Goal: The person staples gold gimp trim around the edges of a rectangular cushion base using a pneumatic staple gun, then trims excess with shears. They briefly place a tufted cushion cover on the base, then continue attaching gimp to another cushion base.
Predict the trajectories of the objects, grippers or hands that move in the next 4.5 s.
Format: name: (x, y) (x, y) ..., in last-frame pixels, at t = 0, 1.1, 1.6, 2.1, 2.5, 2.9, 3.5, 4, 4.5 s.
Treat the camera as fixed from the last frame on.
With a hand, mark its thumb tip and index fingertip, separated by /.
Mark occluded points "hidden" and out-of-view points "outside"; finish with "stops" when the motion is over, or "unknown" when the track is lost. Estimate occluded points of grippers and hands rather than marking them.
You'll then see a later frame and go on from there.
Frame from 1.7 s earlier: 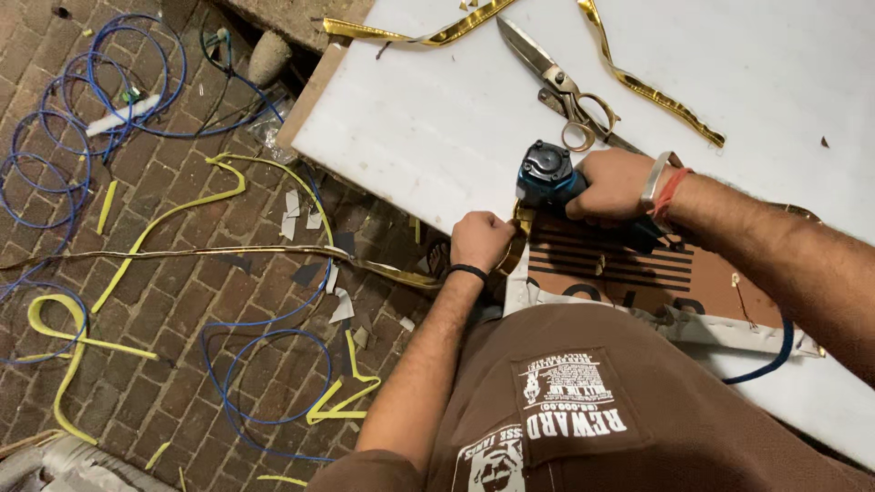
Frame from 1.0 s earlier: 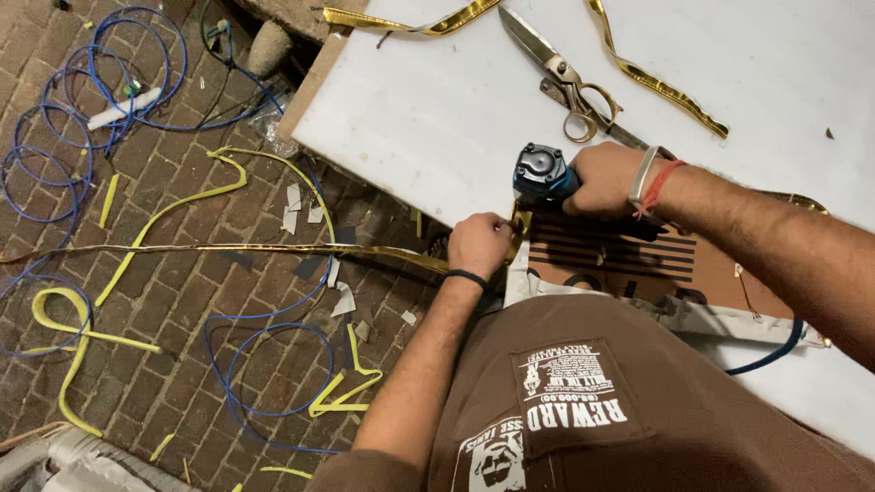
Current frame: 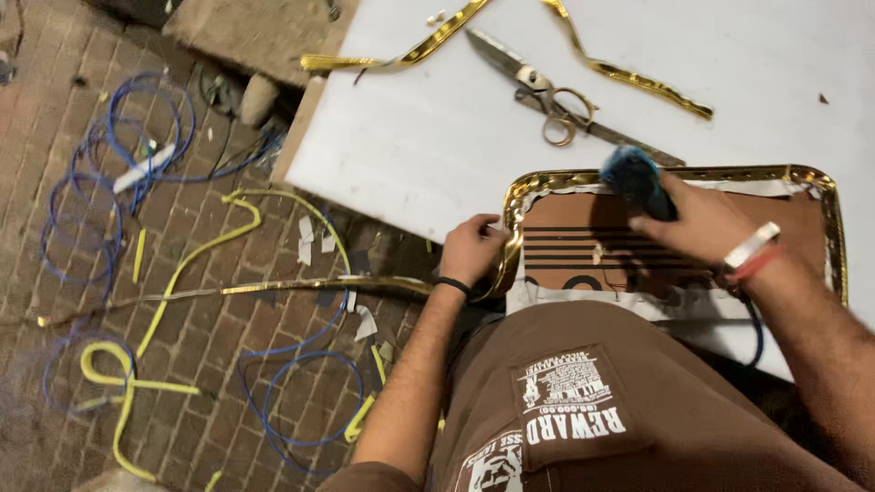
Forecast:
tufted cream cushion panel with brown backing: (670, 246) (654, 255) (648, 251) (625, 253) (624, 249) (628, 234) (658, 226) (670, 211) (672, 227)
blue pneumatic staple gun: (643, 189) (702, 246) (702, 246) (702, 246) (663, 240) (674, 226) (679, 204) (627, 184) (560, 153)
long gold trim strip: (314, 283) (340, 276) (317, 280) (351, 286) (350, 292) (345, 292) (352, 287) (343, 280) (343, 278)
left hand: (502, 229)/(496, 218) (491, 189)/(491, 193) (478, 186)/(476, 189) (467, 186)/(465, 187) (471, 172)/(462, 176) (500, 139)/(492, 144) (489, 191)/(480, 195) (498, 208)/(491, 212) (508, 204)/(501, 209)

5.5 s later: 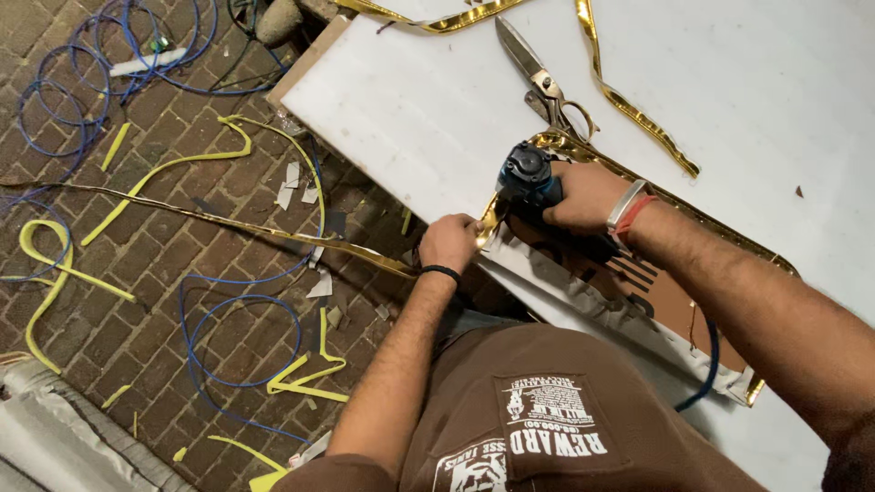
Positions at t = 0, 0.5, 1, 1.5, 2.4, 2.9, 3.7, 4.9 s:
blue pneumatic staple gun: (539, 183) (526, 203) (538, 204) (518, 195) (528, 184) (610, 189) (644, 237) (644, 237)
large metal shears: (547, 86) (547, 86) (547, 86) (547, 86) (547, 86) (547, 86) (547, 86) (564, 105)
long gold trim strip: (301, 238) (297, 233) (301, 230) (304, 234) (305, 235) (300, 223) (299, 193) (299, 193)
left hand: (481, 224)/(476, 227) (473, 239)/(464, 247) (481, 223)/(480, 226) (481, 229)/(481, 223) (482, 224)/(483, 222) (483, 225)/(481, 217) (516, 174)/(512, 173) (540, 146)/(535, 149)
right hand: (546, 216)/(540, 184) (540, 232)/(540, 213) (550, 241)/(558, 226) (524, 226)/(547, 214) (536, 212)/(554, 211) (602, 232)/(620, 181) (595, 144)/(593, 131) (576, 146)/(593, 143)

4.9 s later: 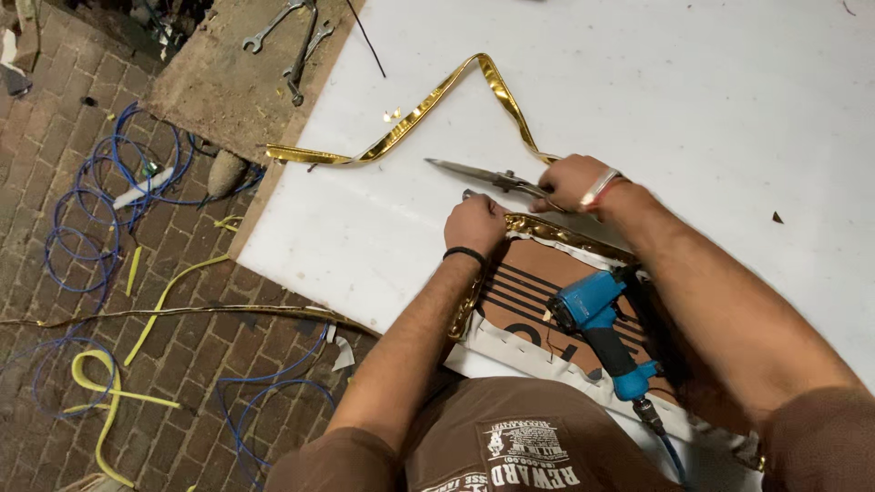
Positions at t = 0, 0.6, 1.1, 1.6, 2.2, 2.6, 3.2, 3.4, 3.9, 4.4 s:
tufted cream cushion panel with brown backing: (602, 314) (622, 322) (617, 329) stops
large metal shears: (503, 182) (567, 290) (531, 358) (484, 334) (477, 329) (472, 328) (469, 342) (484, 331) (504, 322) (431, 233)
long gold trim strip: (267, 309) (267, 309) (277, 352) (274, 370) (272, 365) (265, 372) (262, 373) (257, 372) (250, 377) (183, 363)
left hand: (497, 212)/(494, 214) (491, 212)/(489, 207) (443, 313)/(439, 313) (442, 311)/(442, 313) (441, 310)/(440, 312) (439, 313)/(437, 316) (422, 317)/(421, 317) (415, 324)/(400, 326) (428, 306)/(411, 319) (353, 216)/(365, 237)
right hand: (529, 210)/(549, 198) (596, 336)/(591, 353) (573, 388)/(592, 389) (515, 352)/(541, 360) (510, 338)/(534, 348) (501, 349)/(527, 354) (491, 355)/(517, 360) (509, 353)/(532, 362) (522, 346)/(532, 355) (434, 266)/(443, 279)

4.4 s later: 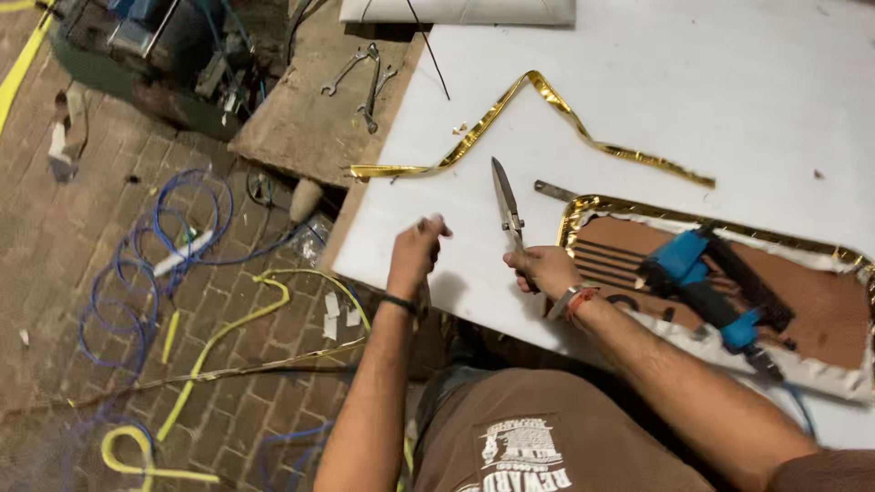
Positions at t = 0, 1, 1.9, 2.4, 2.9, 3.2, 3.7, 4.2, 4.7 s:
tufted cream cushion panel with brown backing: (718, 294) (718, 294) (718, 294) (718, 294) (695, 295) (728, 259) (651, 275) (642, 275) (642, 275)
blue pneumatic staple gun: (711, 287) (711, 287) outside outside outside stops
large metal shears: (511, 221) (467, 192) stops
long gold trim strip: (301, 359) (367, 278) (350, 243) stops
left hand: (435, 218)/(444, 238) (427, 201)/(415, 178) (610, 271)/(609, 254) (609, 289)/(610, 262) (541, 251)/(510, 232) (461, 207)/(484, 213) (552, 251)/(534, 222) (616, 268)/(594, 223) (562, 271)/(533, 233)
right hand: (508, 260)/(516, 275) (531, 243)/(532, 228) (769, 323)/(798, 297) (848, 305)/(864, 290) (788, 283)/(839, 272) outside (753, 282)/(755, 276) (651, 268)/(680, 225) (685, 272)/(708, 237)

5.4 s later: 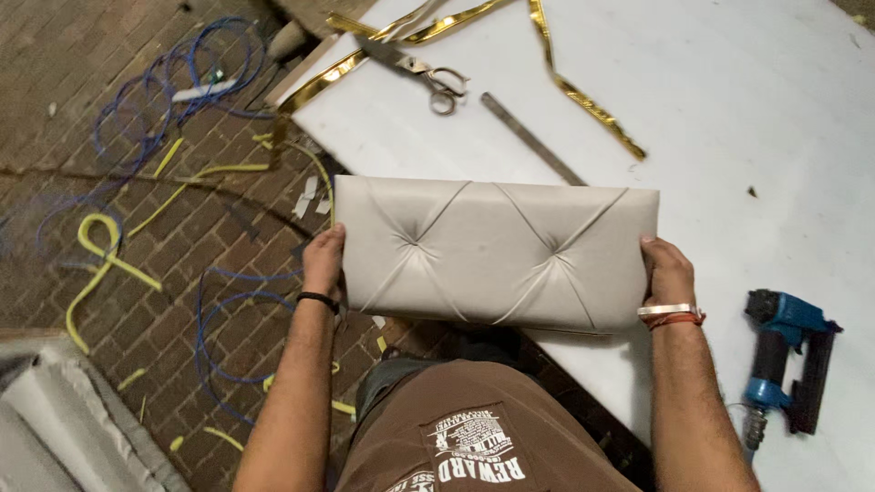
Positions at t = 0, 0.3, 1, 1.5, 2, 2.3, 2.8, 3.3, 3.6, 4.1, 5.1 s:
tufted cream cushion panel with brown backing: (492, 253) (400, 278) (257, 390) (388, 318) (575, 237) (579, 249) (589, 263) (589, 266) (585, 264) (576, 261) (471, 239)
left hand: (340, 224)/(348, 227) (246, 298)/(260, 299) (133, 484)/(156, 472) (264, 350)/(280, 345) (446, 265)/(434, 252) (500, 264)/(497, 258) (514, 284)/(516, 283) (520, 283)/(524, 281) (519, 282)/(523, 276) (514, 273)/(516, 273) (506, 274)/(497, 273)
right hand: (647, 238)/(642, 238) (538, 216)/(538, 216) (342, 280)/(356, 268) (482, 264)/(518, 236) (676, 211)/(697, 190) (533, 282)/(541, 277) (527, 288)/(531, 293) (527, 290)/(533, 296) (524, 289)/(532, 293) (616, 265)/(628, 257) (519, 275)/(518, 270)

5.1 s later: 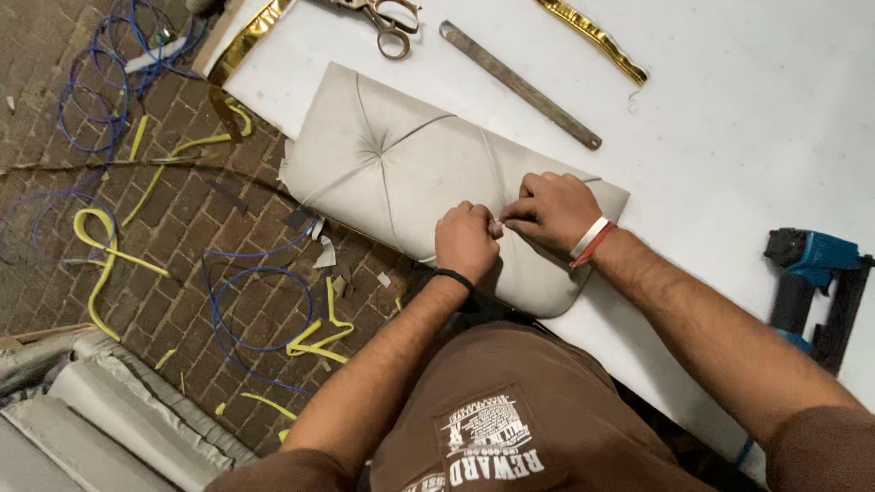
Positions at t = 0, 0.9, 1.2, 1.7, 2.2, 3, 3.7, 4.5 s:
tufted cream cushion panel with brown backing: (451, 191) (446, 186) (447, 186) (446, 185) (442, 187) (447, 178) (460, 180) (471, 209)
left hand: (497, 225)/(487, 226) (489, 216)/(483, 212) (489, 227)/(484, 222) (497, 231)/(496, 227) (527, 211)/(516, 210) (450, 207)/(437, 179) (375, 182)/(341, 140) (324, 156)/(330, 165)
right hand: (509, 226)/(509, 221) (506, 203)/(510, 198) (550, 228)/(554, 222) (556, 196)/(553, 185) (559, 201)/(562, 180) (534, 176)/(537, 147) (511, 179)/(535, 140) (618, 246)/(628, 254)

